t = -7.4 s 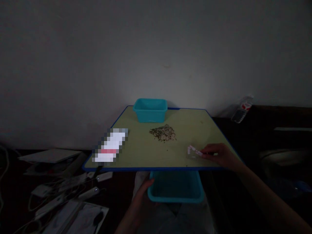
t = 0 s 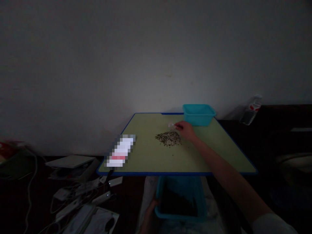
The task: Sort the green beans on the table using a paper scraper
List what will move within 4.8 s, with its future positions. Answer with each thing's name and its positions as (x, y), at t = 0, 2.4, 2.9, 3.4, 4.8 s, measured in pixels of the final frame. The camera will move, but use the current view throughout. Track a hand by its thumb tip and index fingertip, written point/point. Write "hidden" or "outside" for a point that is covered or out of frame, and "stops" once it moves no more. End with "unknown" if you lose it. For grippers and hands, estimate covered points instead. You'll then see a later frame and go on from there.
small paper scraper: (173, 126) (163, 137) (164, 137) (164, 138) (163, 141)
teal plastic tub: (180, 197) (167, 192) stops
left hand: (161, 197)/(163, 190) (146, 186)/(151, 187) unknown
right hand: (176, 127)/(173, 127) (168, 139)/(164, 139) (168, 140)/(164, 140) (168, 140)/(164, 140) (167, 143)/(164, 142)

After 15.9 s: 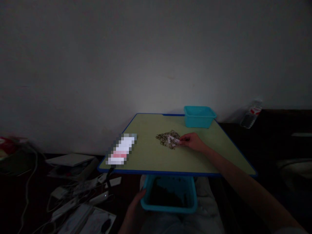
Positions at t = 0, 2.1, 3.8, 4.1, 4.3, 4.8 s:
right hand: (179, 144)/(178, 143) (181, 139)/(178, 138) stops

